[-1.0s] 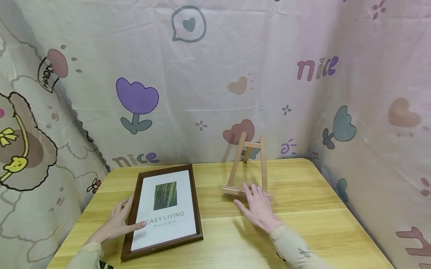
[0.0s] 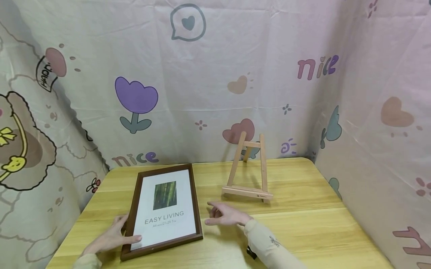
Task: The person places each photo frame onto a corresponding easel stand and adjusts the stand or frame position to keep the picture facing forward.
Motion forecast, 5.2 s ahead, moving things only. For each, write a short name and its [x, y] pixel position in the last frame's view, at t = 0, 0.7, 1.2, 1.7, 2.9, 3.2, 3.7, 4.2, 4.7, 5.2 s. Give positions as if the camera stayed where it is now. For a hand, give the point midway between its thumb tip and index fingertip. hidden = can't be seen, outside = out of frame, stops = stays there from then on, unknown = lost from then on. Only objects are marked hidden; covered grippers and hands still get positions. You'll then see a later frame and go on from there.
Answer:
brown wooden photo frame: [164, 209] [173, 207] [173, 207] [172, 202] [173, 193] [174, 189] [176, 183] [180, 177] [189, 170] [198, 165]
left hand: [128, 227] [134, 234] [133, 236] [132, 232] [134, 225] [135, 224] [140, 222] [145, 215] [155, 207] [164, 202]
right hand: [202, 215] [203, 222] [203, 222] [202, 218] [203, 211] [205, 210] [208, 210] [213, 205] [222, 201] [231, 198]

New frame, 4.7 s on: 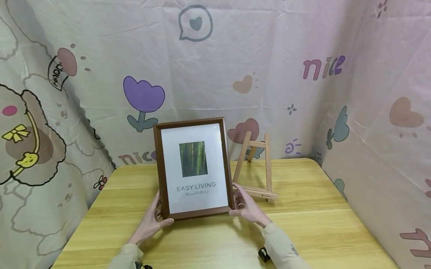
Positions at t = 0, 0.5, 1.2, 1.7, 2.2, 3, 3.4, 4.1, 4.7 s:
brown wooden photo frame: [194, 169] [203, 164] [221, 156] [233, 150] [242, 147] [255, 146] stops
left hand: [161, 205] [170, 200] [188, 191] [197, 183] [205, 178] [216, 176] [218, 176] stops
right hand: [227, 200] [236, 196] [252, 191] [262, 188] [269, 187] [277, 187] [278, 187] [277, 189] [274, 189]

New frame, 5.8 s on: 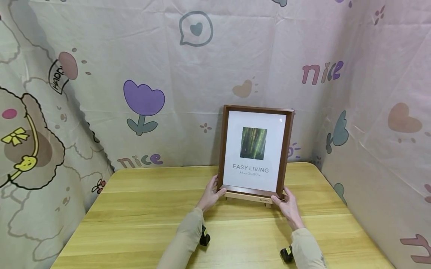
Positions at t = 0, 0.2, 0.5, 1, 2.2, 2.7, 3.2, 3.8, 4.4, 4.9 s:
brown wooden photo frame: [255, 152] [253, 152] [250, 152] [246, 152] [233, 152] [228, 152] [222, 153] [218, 153] [215, 153] [214, 152]
small light wooden easel: [248, 198] [247, 198] [245, 198] [242, 199] [233, 199] [228, 199] [224, 199] [220, 200] [217, 199] [216, 198]
left hand: [218, 182] [218, 182] [215, 183] [211, 185] [201, 187] [196, 188] [191, 189] [186, 190] [184, 190] unknown
right hand: [272, 192] [271, 193] [269, 193] [266, 192] [256, 191] [251, 190] [247, 189] [242, 189] [240, 188] [238, 188]

